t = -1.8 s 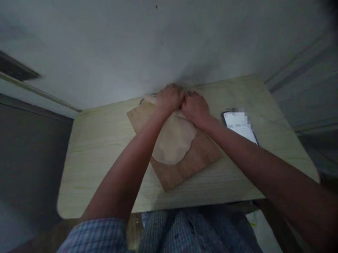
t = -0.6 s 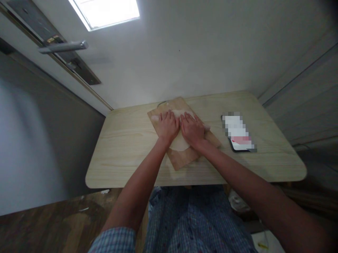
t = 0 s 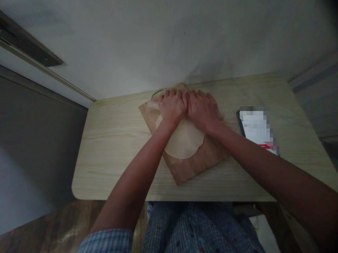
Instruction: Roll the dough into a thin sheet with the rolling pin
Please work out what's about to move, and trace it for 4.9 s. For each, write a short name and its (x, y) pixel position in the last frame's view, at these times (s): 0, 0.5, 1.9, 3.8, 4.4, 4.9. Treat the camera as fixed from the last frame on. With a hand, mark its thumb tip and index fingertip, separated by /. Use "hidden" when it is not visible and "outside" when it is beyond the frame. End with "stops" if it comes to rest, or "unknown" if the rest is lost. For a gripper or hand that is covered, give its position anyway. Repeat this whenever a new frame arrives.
wooden rolling pin: (186, 111) (187, 107) (179, 119) (180, 100) (181, 102) (177, 110)
left hand: (185, 93)/(182, 97) (190, 82)/(184, 88) (175, 113)/(169, 106) (175, 77)/(173, 82) (176, 84)/(173, 90) (171, 103)/(171, 98)
right hand: (188, 98)/(187, 98) (191, 90)/(191, 93) (181, 120)/(179, 112) unknown

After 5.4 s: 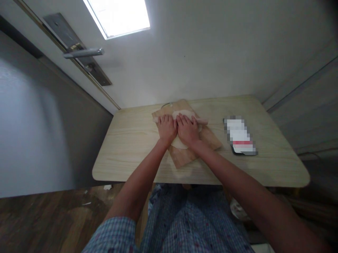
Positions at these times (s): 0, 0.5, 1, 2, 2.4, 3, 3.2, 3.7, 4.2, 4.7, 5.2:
wooden rolling pin: (180, 121) (180, 129) (180, 130) (179, 123) (179, 120) (180, 129) (179, 126) (179, 120) (179, 122) (178, 127) (179, 124)
left hand: (175, 120)/(173, 119) (171, 124)/(170, 127) (166, 126)/(165, 123) (171, 105)/(170, 109) (169, 113)/(167, 116) (171, 123)/(169, 116) (171, 118)/(169, 113) (171, 107)/(170, 109) (170, 114)/(169, 115) (170, 126)/(167, 118) (171, 118)/(169, 112)
right hand: (179, 125)/(176, 117) (182, 127)/(181, 127) (189, 125)/(189, 121) (182, 108)/(184, 101) (183, 115)/(185, 109) (185, 122)/(184, 114) (184, 118)/(183, 110) (183, 107)/(182, 102) (184, 113)/(184, 113) (183, 124)/(182, 117) (182, 116)/(181, 110)

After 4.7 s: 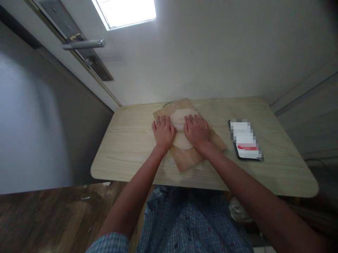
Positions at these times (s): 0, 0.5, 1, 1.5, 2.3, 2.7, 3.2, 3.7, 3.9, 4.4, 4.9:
wooden rolling pin: (181, 127) (181, 124) (182, 118) (181, 118) (179, 126) (179, 123) (181, 117) (181, 113) (181, 113) (180, 117) (180, 123)
left hand: (172, 125)/(169, 117) (173, 118)/(172, 110) (174, 107)/(173, 108) (172, 108)/(171, 111) (172, 125)/(170, 121) (174, 121)/(171, 114) (174, 107)/(174, 106) (174, 98)/(172, 105) (173, 98)/(171, 105) (174, 109)/(172, 111) (173, 121)/(169, 119)
right hand: (186, 124)/(185, 117) (185, 116)/(185, 110) (184, 105)/(185, 106) (186, 107)/(187, 108) (184, 126)/(184, 119) (185, 120)/(184, 113) (185, 107)/(185, 104) (184, 98)/(185, 101) (184, 98)/(186, 101) (184, 109)/(185, 111) (182, 121)/(182, 117)

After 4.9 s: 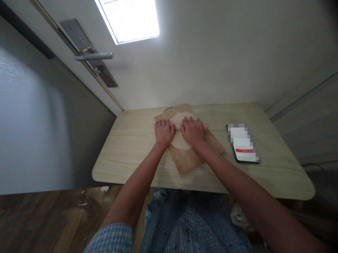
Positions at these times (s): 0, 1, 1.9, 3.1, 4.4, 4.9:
wooden rolling pin: (180, 127) (180, 120) (180, 115) (180, 125) (187, 121) (210, 108)
flat sheet of dough: (183, 132) (183, 132) (183, 132) (183, 132) (180, 133) (190, 124)
left hand: (173, 125)/(169, 123) (174, 109)/(172, 112) (174, 98)/(172, 105) (176, 126)/(172, 118) (172, 132)/(169, 127) (182, 121)/(176, 112)
right hand: (182, 125)/(182, 121) (182, 110)/(183, 112) (180, 99)/(182, 104) (180, 125)/(181, 121) (188, 124)/(190, 120) (210, 114)/(212, 111)

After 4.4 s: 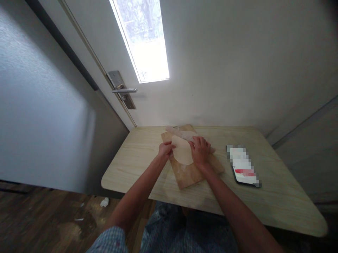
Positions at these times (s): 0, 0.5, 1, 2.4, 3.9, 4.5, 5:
wooden rolling pin: (190, 139) (208, 129) (205, 138) (188, 142) (189, 143) (188, 147) (188, 144)
flat sheet of dough: (183, 150) (192, 142) (187, 150) stops
left hand: (176, 148)/(173, 143) (185, 139)/(180, 131) (174, 128)/(174, 127) (178, 130)/(178, 133) (180, 139)/(178, 141) (179, 147)/(177, 140) (180, 139)/(174, 133)
right hand: (190, 142)/(192, 139) (208, 135)/(210, 132) (206, 140)/(206, 138) (196, 132)/(197, 127) (198, 139)/(198, 140) (198, 147)/(197, 141) (198, 140)/(200, 135)

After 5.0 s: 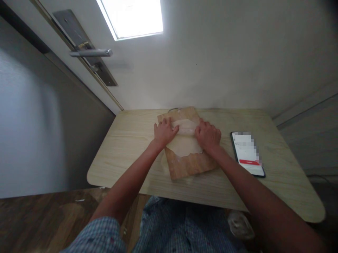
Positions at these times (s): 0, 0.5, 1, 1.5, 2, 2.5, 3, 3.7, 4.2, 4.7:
left hand: (177, 126)/(169, 119) (166, 124)/(162, 121) (163, 125)/(160, 118) (164, 124)/(161, 119) (165, 120)/(162, 118) (166, 124)/(162, 117) (168, 123)/(164, 113) (169, 122)/(167, 114) (169, 118)/(168, 110) (170, 123)/(170, 115)
right hand: (199, 127)/(201, 120) (197, 123)/(203, 126) (200, 125)/(203, 125) (199, 122)/(202, 125) (198, 118)/(202, 123) (200, 123)/(202, 124) (198, 121)/(197, 113) (196, 121)/(195, 114) (195, 117)/(193, 108) (195, 123)/(194, 114)

